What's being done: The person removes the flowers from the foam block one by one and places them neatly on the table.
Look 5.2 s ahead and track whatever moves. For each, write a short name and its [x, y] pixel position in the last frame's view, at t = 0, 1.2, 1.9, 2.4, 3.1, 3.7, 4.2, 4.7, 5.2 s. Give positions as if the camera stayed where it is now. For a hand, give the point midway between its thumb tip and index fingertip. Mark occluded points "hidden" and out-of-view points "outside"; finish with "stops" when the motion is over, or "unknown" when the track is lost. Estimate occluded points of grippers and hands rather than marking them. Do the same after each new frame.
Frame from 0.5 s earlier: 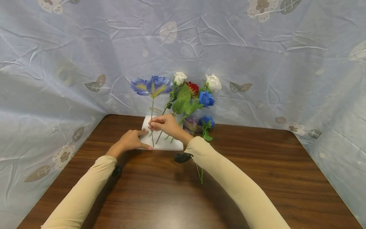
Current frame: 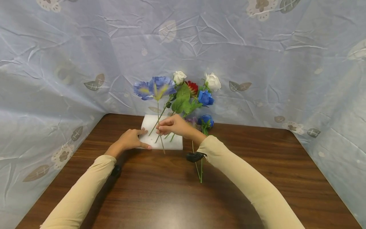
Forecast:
blue and yellow iris flower: [157, 94] [198, 100] [226, 102] [239, 108] [230, 121] [224, 126] [220, 129] stops
right hand: [157, 128] [195, 134] [217, 137] [226, 139] [223, 149] [220, 151] [216, 152] [213, 151] [213, 152]

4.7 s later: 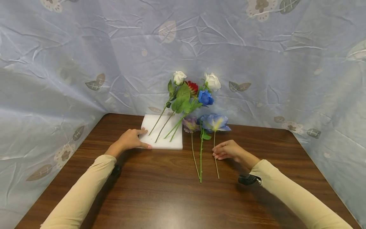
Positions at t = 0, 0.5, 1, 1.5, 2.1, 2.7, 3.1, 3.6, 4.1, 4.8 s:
right hand: [212, 151] [213, 152] [213, 152] [214, 151] [214, 146] [192, 133] [178, 128] [168, 126] [165, 125] [163, 125]

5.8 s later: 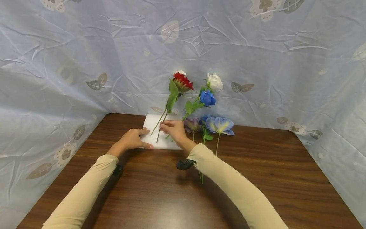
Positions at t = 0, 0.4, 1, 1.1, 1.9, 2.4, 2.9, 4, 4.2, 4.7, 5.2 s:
red flower with green leaves: [174, 94] [170, 95] [166, 90] [164, 89] [181, 92] [211, 90] [237, 98] [240, 125] [241, 127] [239, 131] [233, 134]
right hand: [160, 124] [158, 126] [158, 125] [159, 125] [186, 133] [211, 134] [231, 139] [238, 155] [238, 156] [237, 158] [233, 159]

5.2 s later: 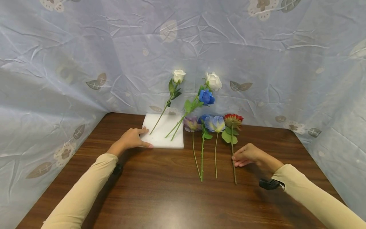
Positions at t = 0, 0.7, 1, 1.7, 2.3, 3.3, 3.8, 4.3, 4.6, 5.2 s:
right hand: [232, 158] [225, 157] [225, 157] [224, 157] [224, 157] [225, 157] [219, 153] [204, 139] [195, 130] [187, 120]

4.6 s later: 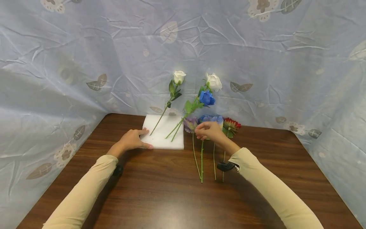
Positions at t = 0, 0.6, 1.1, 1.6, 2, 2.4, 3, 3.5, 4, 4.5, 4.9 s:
blue rose with short leafy stem: [200, 105] [200, 105] [200, 105] [196, 104] [189, 101] [184, 101] [178, 101] stops
right hand: [195, 131] [187, 121] [185, 118] [182, 118] [177, 119] [173, 121] [168, 122] [167, 125] stops

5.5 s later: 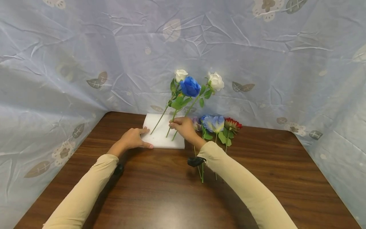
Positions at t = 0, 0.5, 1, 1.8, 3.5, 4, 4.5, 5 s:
blue rose with short leafy stem: [183, 99] [183, 94] [186, 96] [201, 107] [247, 125] [247, 130] [244, 132] [243, 134]
right hand: [169, 123] [173, 125] [181, 132] [198, 141] [239, 152] [240, 154] [237, 156] [233, 155]

